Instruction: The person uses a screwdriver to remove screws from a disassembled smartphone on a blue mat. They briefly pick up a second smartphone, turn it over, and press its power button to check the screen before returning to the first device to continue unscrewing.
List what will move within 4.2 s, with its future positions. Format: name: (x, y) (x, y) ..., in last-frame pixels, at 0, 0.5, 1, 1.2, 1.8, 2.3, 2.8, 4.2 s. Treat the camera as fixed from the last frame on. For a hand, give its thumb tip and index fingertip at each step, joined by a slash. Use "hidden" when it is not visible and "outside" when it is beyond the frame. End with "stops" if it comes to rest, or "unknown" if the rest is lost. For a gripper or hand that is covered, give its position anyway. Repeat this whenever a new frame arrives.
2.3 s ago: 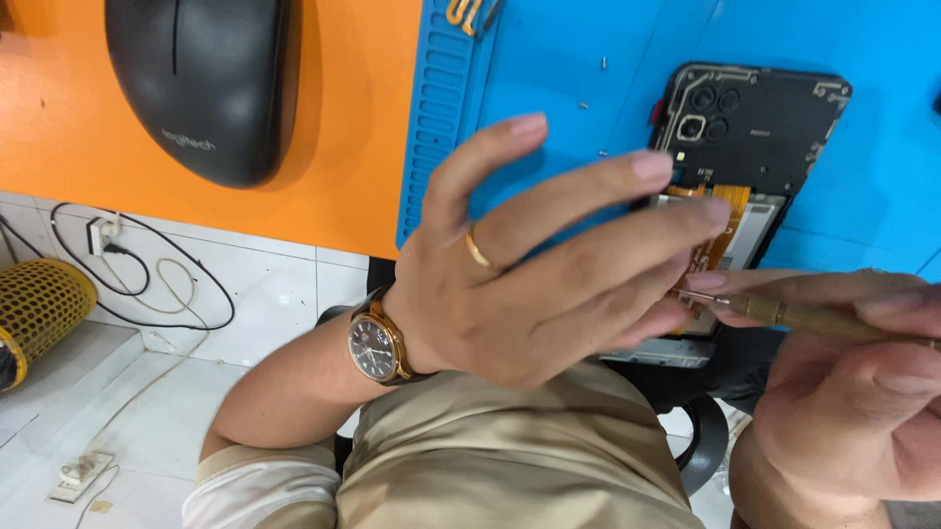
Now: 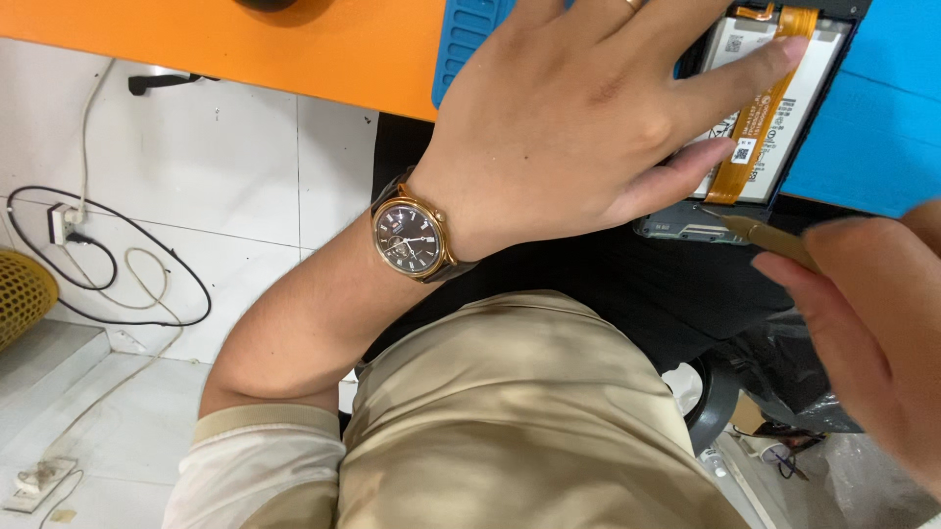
gold and yellow precision screwdriver: (787, 244) (901, 152) outside outside outside (919, 184) (915, 178) (821, 159)
opened smartphone with exposed battery: (762, 81) (822, 36) outside outside outside outside outside outside
tiny silver screw: outside outside outside outside outside (735, 159) (743, 148) hidden
left hand: (715, 126)/(778, 57) (724, 274)/(748, 195) (763, 166)/(779, 128) (751, 180)/(781, 114) (718, 78)/(718, 22) (742, 124)/(757, 125) (737, 114)/(745, 131) (703, 201)/(755, 143)

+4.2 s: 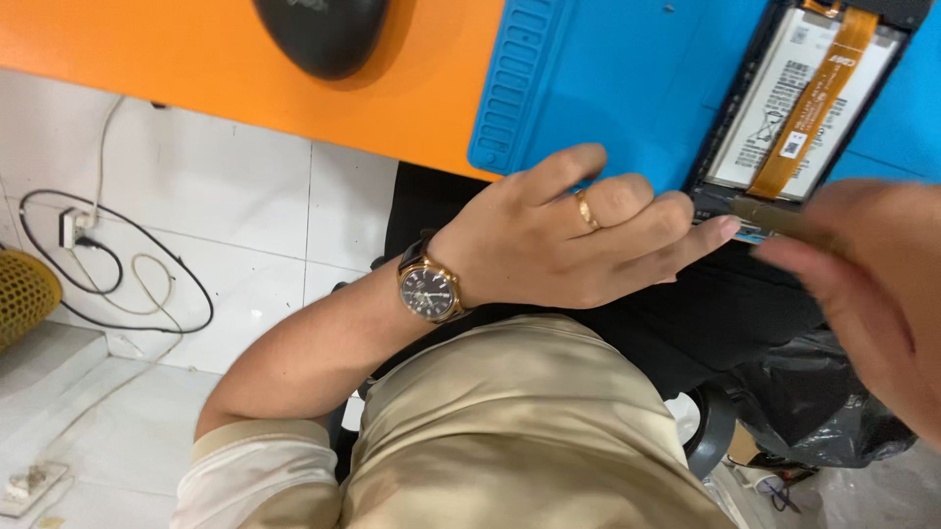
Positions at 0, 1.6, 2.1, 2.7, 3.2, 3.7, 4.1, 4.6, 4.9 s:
gold and yellow precision screwdriver: (797, 226) (885, 8) (854, 29) (848, 237) (847, 260) (839, 258) (820, 273) (805, 257) (793, 238)
opened smartphone with exposed battery: (812, 73) (794, 80) (796, 85) (828, 66) (828, 63) (829, 61) (821, 66) (808, 87) (789, 88)
tiny silver screw: (669, 7) (669, 7) (720, 39) (711, 225) (702, 227) hidden hidden hidden hidden
left hand: (691, 263)/(735, 221) (698, 294)/(733, 230) (710, 274)/(708, 217) (715, 249)/(703, 212) (716, 257)/(685, 218) (724, 303)/(720, 193) (718, 211)/(733, 160) (709, 214)/(727, 165) (705, 197)/(711, 160)
right hand: (759, 279)/(784, 241) (861, 150)/(787, 77) (843, 214)/(760, 131) outside/(885, 225) outside/(882, 261) (929, 310)/(869, 274) (801, 282)/(818, 266) (743, 292)/(776, 250) (756, 280)/(780, 215)

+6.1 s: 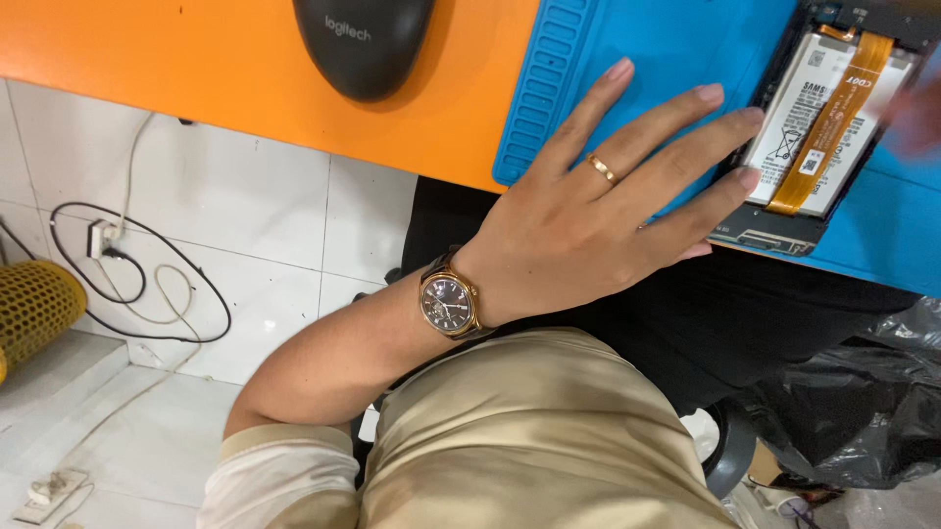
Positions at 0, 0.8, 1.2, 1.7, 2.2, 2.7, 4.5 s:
gold and yellow precision screwdriver: hidden outside outside (917, 231) (904, 239) (901, 243) (814, 289)
opened smartphone with exposed battery: (832, 96) (807, 104) (829, 111) (851, 107) (838, 114) (846, 112) (872, 103)
tiny silver screw: hidden hidden (766, 33) (787, 241) (780, 242) hidden hidden
left hand: (730, 227)/(755, 172) (742, 215)/(764, 168) (735, 229)/(765, 174) (743, 233)/(784, 171) (747, 223)/(779, 170) (763, 228)/(806, 220) (764, 221)/(814, 207)
right hand: (867, 114)/(804, 77) (889, 10)/(798, 37) outside/(872, 68) outside/(900, 221) outside/(859, 237) outside/(892, 242) (860, 294)/(832, 278)

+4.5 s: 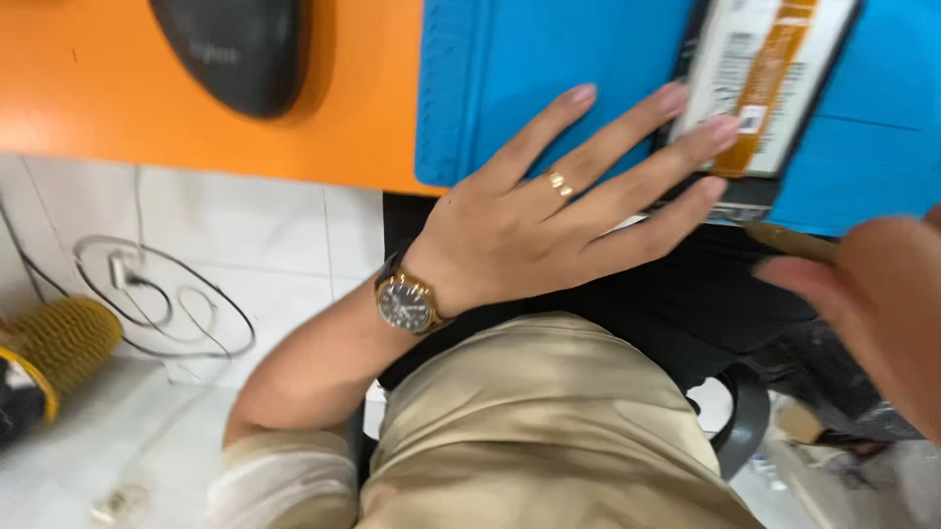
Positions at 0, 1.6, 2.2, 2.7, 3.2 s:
gold and yellow precision screwdriver: (806, 245) outside (878, 251) (864, 262) (865, 266)
opened smartphone with exposed battery: (772, 59) (798, 9) (798, 32) (783, 39) (788, 43)
left hand: (694, 196)/(719, 181) (708, 242)/(697, 160) (678, 237)/(689, 226) (671, 234)/(673, 229) (675, 234)/(676, 226)
right hand: (853, 246)/(826, 231) outside (927, 283)/(881, 236) (896, 291)/(863, 245) (873, 277)/(850, 256)

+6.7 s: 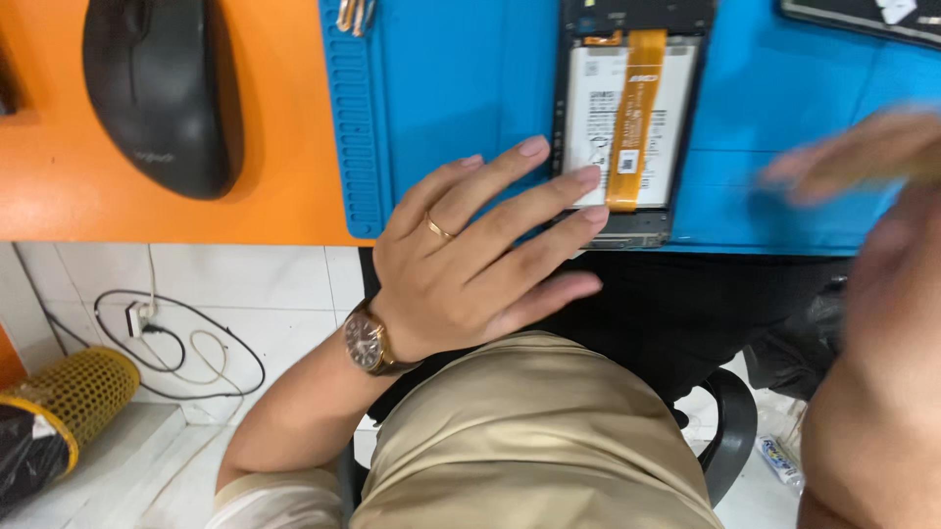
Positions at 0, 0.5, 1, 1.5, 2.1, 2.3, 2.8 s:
gold and yellow precision screwdriver: (882, 153) (731, 275) (723, 288) (822, 270) (805, 310) (789, 298) (724, 267)
left hand: (604, 284)/(596, 217) (574, 279)/(580, 271) (582, 284)/(572, 280) (617, 327)/(614, 213) (630, 299)/(610, 227) (629, 294)/(612, 233) (616, 286)/(606, 241)
right hand: (920, 211)/(810, 196) (733, 300)/(734, 252) (737, 313)/(737, 268) (874, 286)/(763, 284) (740, 319)/(757, 291) (749, 317)/(749, 260) (749, 335)/(741, 259)

